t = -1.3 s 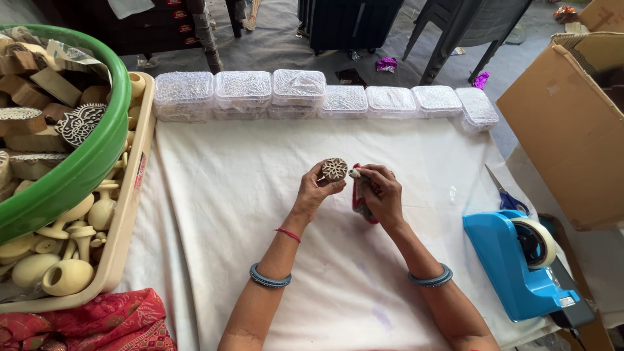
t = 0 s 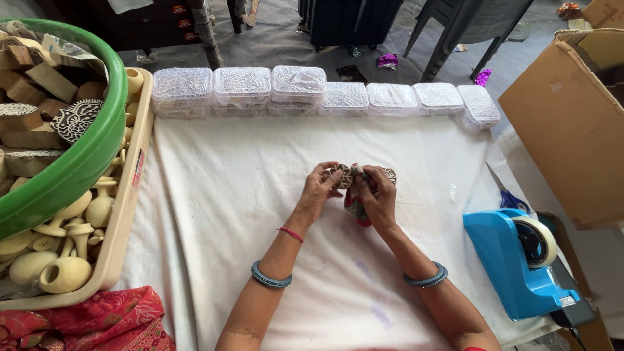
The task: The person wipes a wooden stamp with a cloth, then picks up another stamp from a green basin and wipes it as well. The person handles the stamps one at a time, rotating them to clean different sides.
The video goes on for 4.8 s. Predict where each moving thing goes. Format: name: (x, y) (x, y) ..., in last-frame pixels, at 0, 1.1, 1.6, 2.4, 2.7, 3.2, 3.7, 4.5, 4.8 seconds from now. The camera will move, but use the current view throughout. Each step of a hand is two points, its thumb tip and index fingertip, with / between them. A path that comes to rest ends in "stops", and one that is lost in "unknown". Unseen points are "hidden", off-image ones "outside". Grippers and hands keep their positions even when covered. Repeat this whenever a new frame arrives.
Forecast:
red and grey wiping cloth: (358, 202) (357, 200) (349, 195) (344, 196) (349, 195) (342, 197) (341, 197) (343, 197) (347, 196)
left hand: (340, 172)/(340, 166) (353, 180)/(348, 166) (336, 167)/(353, 181) (331, 165)/(347, 174) (332, 165)/(346, 179) (324, 162)/(341, 172) (327, 163)/(344, 172) (326, 164)/(342, 172) (336, 167)/(351, 178)
right hand: (359, 177)/(360, 169) (360, 177)/(363, 168) (353, 184)/(352, 172) (348, 192)/(341, 181) (357, 186)/(353, 174) (347, 191)/(342, 181) (347, 192)/(341, 182) (350, 190)/(346, 180) (355, 187)/(352, 175)

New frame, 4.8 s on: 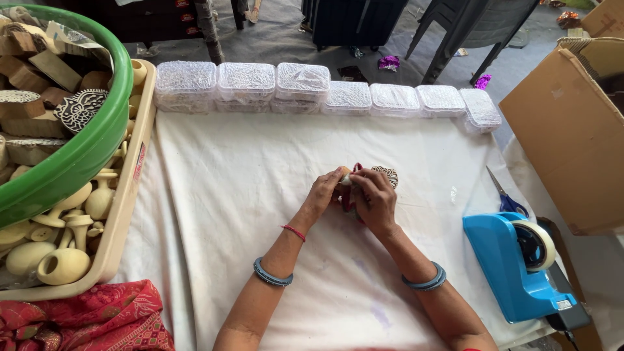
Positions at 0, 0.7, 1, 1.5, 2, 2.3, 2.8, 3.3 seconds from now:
round carved wooden stamp: (342, 175) (338, 175) (340, 178) (336, 174) (335, 173) (344, 175) (365, 164) (348, 187)
red and grey wiping cloth: (348, 196) (342, 197) (348, 196) (341, 199) (340, 208) (347, 208) (369, 216) (393, 250)
left hand: (337, 167)/(352, 179) (332, 165)/(348, 176) (335, 168)/(348, 182) (327, 164)/(343, 172) (325, 162)/(341, 169) (335, 167)/(354, 174) (373, 198)/(369, 197) (393, 241)/(389, 243)
right hand: (356, 187)/(353, 176) (347, 192)/(342, 182) (360, 188)/(355, 175) (348, 192)/(344, 183) (341, 207)/(336, 194) (340, 191)/(354, 164) (367, 172)/(373, 150) (347, 197)/(348, 176)

